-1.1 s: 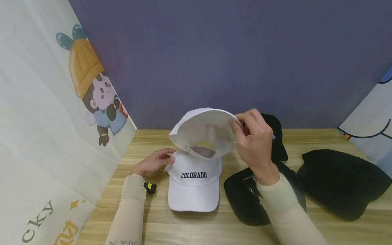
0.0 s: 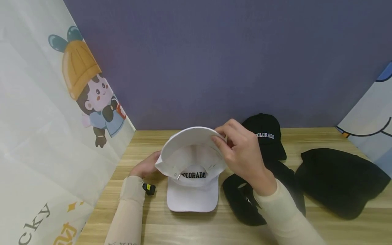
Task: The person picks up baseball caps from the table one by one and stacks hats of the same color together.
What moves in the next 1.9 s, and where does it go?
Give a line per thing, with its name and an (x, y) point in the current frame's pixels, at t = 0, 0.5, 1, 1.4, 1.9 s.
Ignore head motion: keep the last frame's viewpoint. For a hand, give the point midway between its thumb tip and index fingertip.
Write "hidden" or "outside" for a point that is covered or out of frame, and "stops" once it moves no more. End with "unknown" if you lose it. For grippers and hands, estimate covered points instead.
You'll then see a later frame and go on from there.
right hand: (214, 138) (210, 139) (209, 141) (208, 142) (209, 147)

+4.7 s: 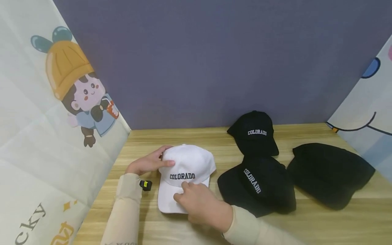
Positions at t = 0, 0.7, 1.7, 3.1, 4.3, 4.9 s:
white COLORADO cap: (184, 176) (183, 174) (176, 182) (165, 185) stops
black COLORADO cap: (258, 186) (258, 186) (256, 205) (243, 205) (234, 206) (235, 202)
black COLORADO cap: (254, 133) (254, 133) (254, 133) (254, 133) (254, 133) (252, 150)
left hand: (175, 155) (178, 154) (171, 156) (236, 177) (231, 187) (236, 189)
right hand: (188, 210) (187, 205) (252, 175) (258, 177) (256, 167) (269, 173)

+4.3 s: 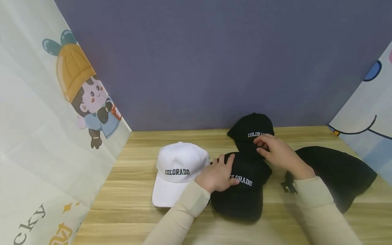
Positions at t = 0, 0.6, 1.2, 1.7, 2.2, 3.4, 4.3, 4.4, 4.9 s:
black COLORADO cap: (243, 185) (244, 182) (241, 177) (242, 176) (241, 175) (242, 170) (243, 165) (243, 165) (244, 157)
black COLORADO cap: (252, 133) (254, 133) (254, 133) (253, 129) (254, 127) (271, 116) (265, 118) (265, 119) (265, 113)
left hand: (239, 169) (244, 169) (258, 213) (257, 211) (255, 207) (256, 199) (256, 192) (256, 192) (260, 181)
right hand: (258, 148) (268, 154) (269, 153) (270, 142) (281, 130) (312, 111) (311, 108) (310, 108) (304, 99)

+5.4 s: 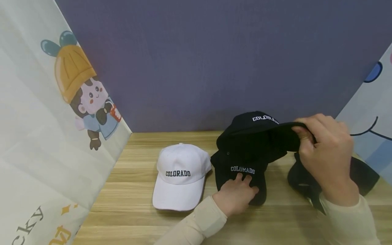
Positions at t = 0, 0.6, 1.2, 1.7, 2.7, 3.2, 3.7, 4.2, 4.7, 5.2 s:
black COLORADO cap: (256, 137) (251, 145) (245, 150) (241, 153) (236, 157) (236, 160) (237, 164) stops
left hand: (255, 199) (256, 199) (254, 199) (254, 199) (254, 198) (254, 198) (253, 198) (259, 210) (260, 218) (242, 195)
right hand: (299, 122) (286, 128) (274, 134) (265, 141) (253, 159) (252, 171) (254, 181) (256, 187) (254, 189) (250, 190)

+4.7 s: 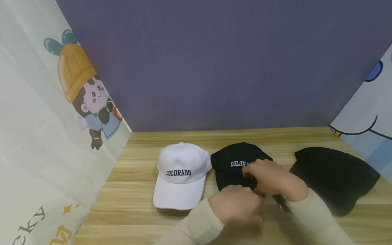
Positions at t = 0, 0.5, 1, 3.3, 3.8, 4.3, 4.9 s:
plain black cap: (334, 178) (334, 178) (334, 178) (334, 172) (334, 171) (335, 170) (313, 165)
left hand: (261, 217) (242, 194) (239, 188) (243, 191) stops
right hand: (255, 188) (250, 189) (250, 190) (304, 185) (307, 185) (312, 173) (320, 153)

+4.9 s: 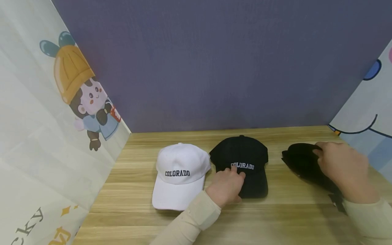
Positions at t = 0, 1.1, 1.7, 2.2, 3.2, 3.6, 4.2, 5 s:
plain black cap: (312, 164) (299, 138) (292, 131) (278, 127) (269, 130) (270, 130) (260, 137) (248, 142)
right hand: (320, 152) (328, 130) (332, 128) (315, 123) (294, 123) (299, 122) (284, 129) (265, 138)

